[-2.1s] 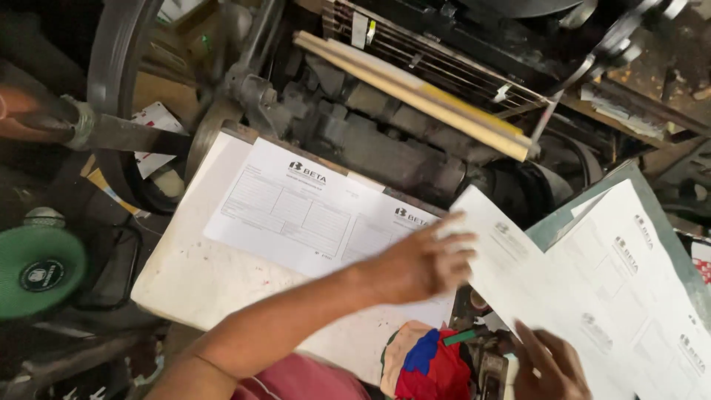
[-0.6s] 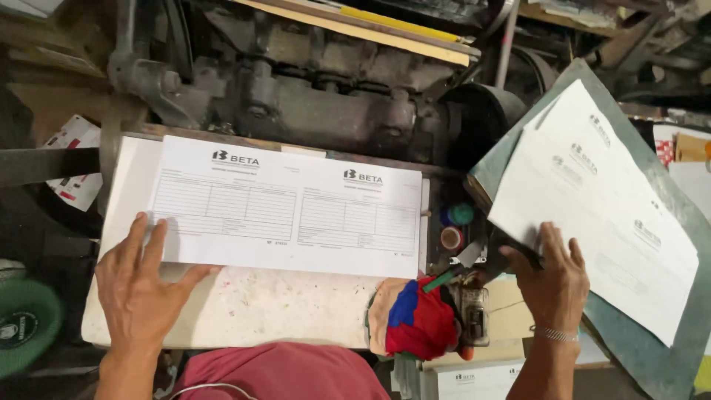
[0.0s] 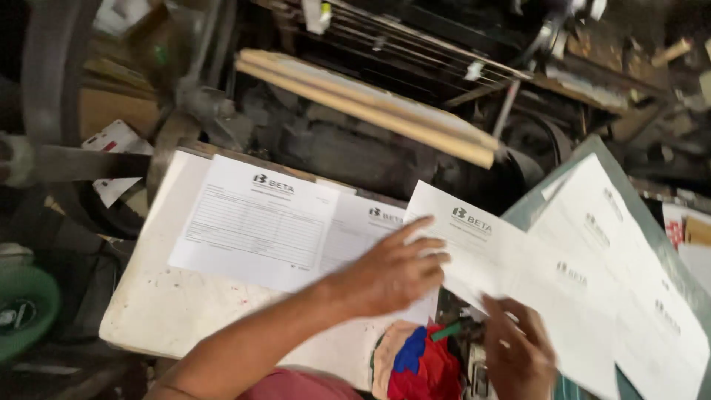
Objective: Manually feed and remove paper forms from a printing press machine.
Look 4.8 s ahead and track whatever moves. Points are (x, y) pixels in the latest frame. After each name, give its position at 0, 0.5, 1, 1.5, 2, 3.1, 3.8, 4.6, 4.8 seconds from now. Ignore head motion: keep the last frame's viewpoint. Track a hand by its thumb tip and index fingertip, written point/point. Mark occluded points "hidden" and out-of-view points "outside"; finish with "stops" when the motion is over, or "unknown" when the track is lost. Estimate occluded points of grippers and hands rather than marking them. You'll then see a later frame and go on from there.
white BETA paper form: hidden (342, 191) (299, 244) (299, 244) (299, 244) hidden hidden hidden hidden
white BETA paper form: (517, 278) (408, 165) (352, 121) hidden hidden (308, 245) (308, 245) (308, 245) hidden
white BETA paper form: (622, 272) (622, 272) (622, 272) (592, 293) (512, 287) (369, 109) (361, 154) (352, 205) (320, 253)
white BETA paper form: hidden hidden hidden hidden (611, 292) (611, 292) (602, 319) (421, 178) (376, 138)
left hand: (420, 270)/(432, 270) (264, 171)/(280, 158) (229, 300)/(206, 234) (227, 288)/(188, 222) (432, 297)/(446, 284) (222, 296)/(197, 235) (285, 276)/(262, 212) (257, 196)/(276, 185) (209, 262)/(232, 238)
right hand: (498, 324)/(489, 306) (488, 224)/(482, 219) (432, 184)/(433, 160) (528, 320)/(556, 306) (480, 320)/(473, 299) (449, 204)/(454, 177) (535, 310)/(543, 298) (493, 229)/(487, 224) (457, 183)/(456, 175)

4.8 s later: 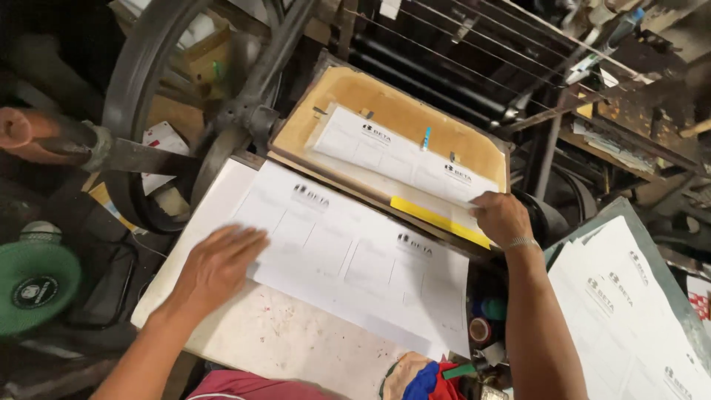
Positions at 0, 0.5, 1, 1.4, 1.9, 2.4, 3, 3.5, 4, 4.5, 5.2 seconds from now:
white BETA paper form: (350, 256) (336, 251) (336, 251) (336, 251) (336, 251) hidden hidden hidden hidden hidden hidden
white BETA paper form: (405, 161) (404, 157) (402, 152) (400, 148) (371, 222) (332, 264) (332, 264) (332, 264) hidden hidden hidden
white BETA paper form: (622, 339) (622, 339) (603, 333) (548, 304) (460, 209) (402, 148) (404, 157) (405, 166) (348, 255) (335, 270) (335, 270)
white BETA paper form: hidden hidden hidden (569, 338) (569, 338) (569, 338) (572, 351) (508, 315) (402, 187) hidden hidden
white BETA paper form: hidden hidden hidden hidden hidden hidden (592, 333) (592, 333) (592, 333) (592, 333) (526, 325)
left hand: (244, 254)/(268, 235) (255, 296)/(233, 239) (368, 286)/(370, 238) (441, 272)/(445, 271) (285, 225)/(307, 209) (255, 314)/(243, 237) (380, 293)/(395, 247) (386, 218)/(399, 191) (251, 247)/(275, 232) (249, 298)/(233, 241) (430, 313)/(453, 290)
right hand: (474, 211)/(473, 204) (486, 301)/(511, 273) (541, 337)/(546, 332) (562, 396)/(558, 380) (518, 260)/(510, 257) (469, 233)/(471, 212) (541, 389)/(542, 370) outside (482, 233)/(474, 228) (453, 271)/(465, 240) (503, 357)/(496, 341)

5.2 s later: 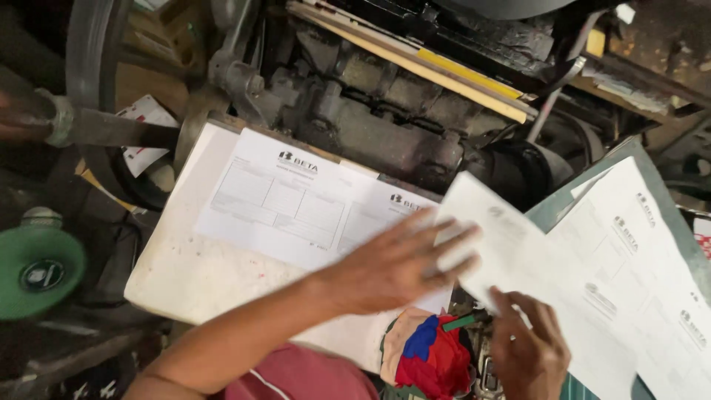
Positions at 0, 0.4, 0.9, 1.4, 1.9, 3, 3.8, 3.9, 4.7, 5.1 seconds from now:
white BETA paper form: hidden (405, 124) (342, 219) (335, 222) (335, 222) hidden hidden hidden hidden hidden
white BETA paper form: (539, 278) (494, 240) (405, 122) hidden hidden (331, 249) (357, 241) (357, 241) (357, 241) hidden
white BETA paper form: (644, 283) (644, 283) (644, 283) (644, 283) (603, 319) (400, 127) hidden hidden (375, 138) (336, 248)
white BETA paper form: hidden hidden hidden hidden (652, 296) (652, 296) (623, 312) (613, 306) (470, 186) (396, 114)
left hand: (436, 268)/(462, 243) (364, 157)/(376, 119) (240, 219)/(264, 201) (249, 265)/(228, 208) (323, 247)/(313, 188) (236, 248)/(253, 220) (246, 268)/(213, 198) (272, 251)/(250, 186) (329, 163)/(336, 136) (233, 253)/(246, 220)
right hand: (512, 310)/(506, 295) (559, 343)/(553, 330) (488, 177)/(483, 172) (520, 253)/(554, 231) (535, 316)/(541, 305) (482, 184)/(478, 178) (563, 315)/(578, 304) (567, 311)/(579, 306) (543, 279)/(539, 272) (472, 171)/(471, 160)

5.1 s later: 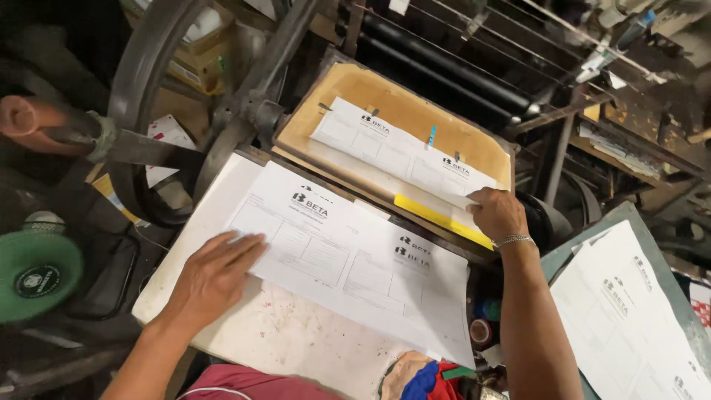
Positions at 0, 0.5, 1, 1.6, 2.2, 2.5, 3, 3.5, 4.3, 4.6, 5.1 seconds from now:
press lever with orange handle: (102, 139) (102, 139) (102, 139) (102, 139) (102, 139) (102, 139) (102, 139) (102, 139) (102, 139) (147, 109) (258, 35)
white BETA paper form: (402, 156) hidden hidden (414, 174) (352, 277) (345, 271) (346, 281) (346, 281) hidden hidden hidden
white BETA paper form: (622, 333) (622, 333) (628, 365) (528, 299) (406, 144) (406, 151) (407, 162) (409, 173) (367, 277) stops
white BETA paper form: hidden hidden hidden hidden (503, 253) (584, 325) (598, 365) (533, 312) (416, 154) (422, 160) (432, 170)
left hand: (248, 268)/(264, 237) (252, 286)/(227, 233) (402, 320)/(415, 262) (402, 214)/(401, 186) (251, 298)/(244, 246) (279, 316)/(275, 263) (441, 341)/(474, 312) (400, 216)/(409, 175) (285, 327)/(280, 271) unknown
right hand: (470, 210)/(468, 200) (523, 325)/(577, 304) (520, 365)/(557, 343) (588, 396)/(578, 381) (478, 219)/(487, 197) outside/(593, 399) (519, 347)/(529, 335) outside/(575, 391) (486, 212)/(474, 200) (637, 389)/(637, 373) (512, 258)/(536, 228)

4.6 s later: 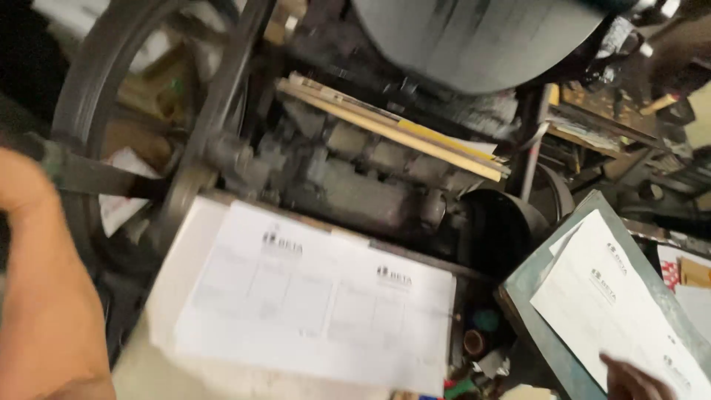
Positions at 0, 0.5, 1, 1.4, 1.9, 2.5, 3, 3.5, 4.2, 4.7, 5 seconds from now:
press lever with orange handle: (59, 154) (150, 59) (150, 59) hidden hidden hidden hidden hidden (33, 225) stops
white BETA paper form: (369, 157) (380, 166) (392, 175) (466, 231) (547, 304) (538, 310) (447, 229) (381, 178) (374, 179) (369, 180) (365, 181)
white BETA paper form: (617, 322) (617, 322) (617, 322) (617, 322) (617, 322) (617, 322) (617, 322) (617, 322) (580, 345) (496, 300) (447, 262)
right hand: (594, 346)/(592, 331) (466, 246)/(483, 215) (422, 226)/(422, 215) (567, 274)/(550, 269) outside/(618, 381) outside/(566, 395) (533, 311)/(524, 300) (471, 232)/(471, 206) (506, 349)/(532, 325) outside/(548, 388) (536, 340)/(528, 327)

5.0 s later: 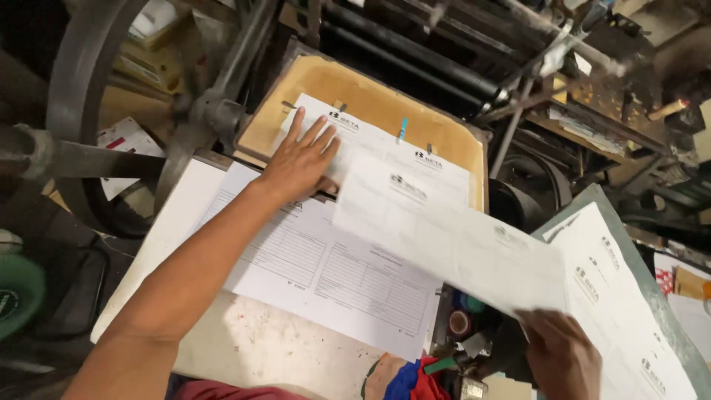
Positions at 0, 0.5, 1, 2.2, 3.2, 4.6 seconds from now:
white BETA paper form: (378, 144) (322, 267) (331, 245) (331, 245) hidden hidden
white BETA paper form: (450, 239) (371, 155) hidden (350, 143) (333, 228) hidden
white BETA paper form: (617, 322) (617, 322) (617, 322) (456, 197) hidden (309, 241)
white BETA paper form: hidden hidden hidden (600, 331) (572, 312) (376, 144)
left hand: (329, 182)/(336, 141) (244, 287)/(244, 253) (223, 252)/(201, 210) (325, 178)/(329, 146) (234, 239)/(216, 204) (230, 268)/(234, 232)
right hand: (529, 328)/(523, 314) (446, 209)/(444, 201) (503, 309)/(546, 291) (514, 285)/(509, 279) (498, 323)/(528, 297) (444, 197)/(441, 191)

